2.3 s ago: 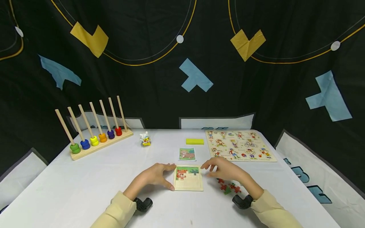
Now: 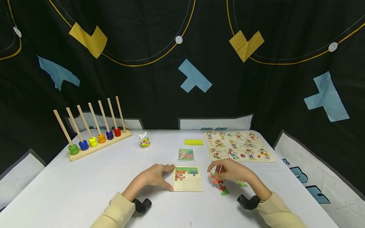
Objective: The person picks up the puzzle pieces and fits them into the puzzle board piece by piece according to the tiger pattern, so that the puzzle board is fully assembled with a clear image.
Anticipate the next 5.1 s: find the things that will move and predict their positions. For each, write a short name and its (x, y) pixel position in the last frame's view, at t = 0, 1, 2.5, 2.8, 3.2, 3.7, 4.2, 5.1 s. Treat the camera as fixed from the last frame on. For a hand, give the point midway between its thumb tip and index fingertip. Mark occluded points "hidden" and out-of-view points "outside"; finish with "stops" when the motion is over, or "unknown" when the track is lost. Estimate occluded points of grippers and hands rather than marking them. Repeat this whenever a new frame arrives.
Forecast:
red-orange tiger body puzzle piece: (215, 179) (191, 177) (187, 178) stops
right hand: (207, 174) (185, 171) (181, 177) (182, 177) (183, 177) (184, 177) (190, 175) (213, 176)

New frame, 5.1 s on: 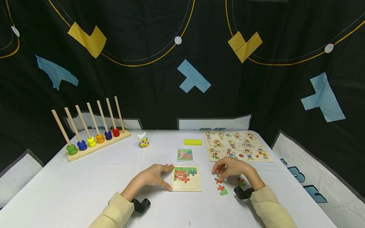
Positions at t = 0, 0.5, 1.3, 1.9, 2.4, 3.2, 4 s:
red and teal puzzle piece: (218, 179) (219, 178) (212, 171) (206, 170) (199, 174) (194, 177) (194, 177)
right hand: (211, 176) (214, 176) (207, 170) (201, 167) (193, 170) (188, 173) (188, 175)

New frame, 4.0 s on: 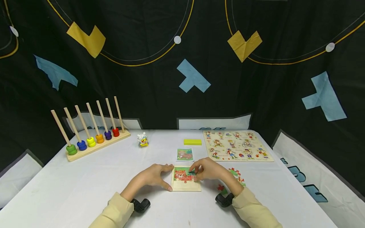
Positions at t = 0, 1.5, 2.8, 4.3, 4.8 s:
right hand: (187, 175) (190, 175) (223, 171) (235, 180) (233, 178)

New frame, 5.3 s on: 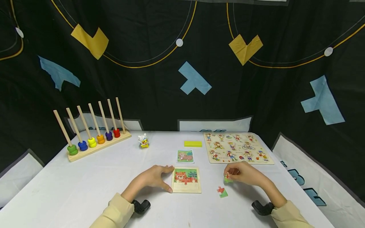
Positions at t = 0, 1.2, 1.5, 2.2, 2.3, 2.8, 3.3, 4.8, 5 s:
green corner puzzle piece with tiger paw: (228, 178) (192, 181) (184, 182) (177, 185) stops
right hand: (222, 176) (186, 177) (179, 178) (173, 182) (173, 182) (174, 183) (177, 181) (186, 178) (190, 178)

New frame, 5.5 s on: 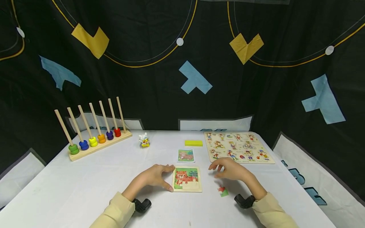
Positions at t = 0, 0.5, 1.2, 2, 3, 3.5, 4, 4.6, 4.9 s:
green and red edge puzzle piece: (235, 173) (235, 173) (234, 172) (231, 173) (219, 172) (209, 174) (201, 177) (190, 183) (187, 184)
right hand: (208, 172) (226, 173) (230, 172) (228, 170) (214, 167) (205, 170) (197, 173) (186, 178) (182, 180)

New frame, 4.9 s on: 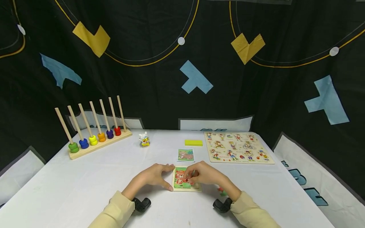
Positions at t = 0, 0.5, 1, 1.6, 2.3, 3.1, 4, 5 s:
green corner puzzle piece with red tip: (222, 191) (222, 191) (222, 191) (222, 191) (222, 191) (222, 190) (210, 184) (195, 184)
right hand: (182, 180) (182, 181) (182, 183) (183, 182) (208, 185) (218, 192) (203, 180) (190, 179)

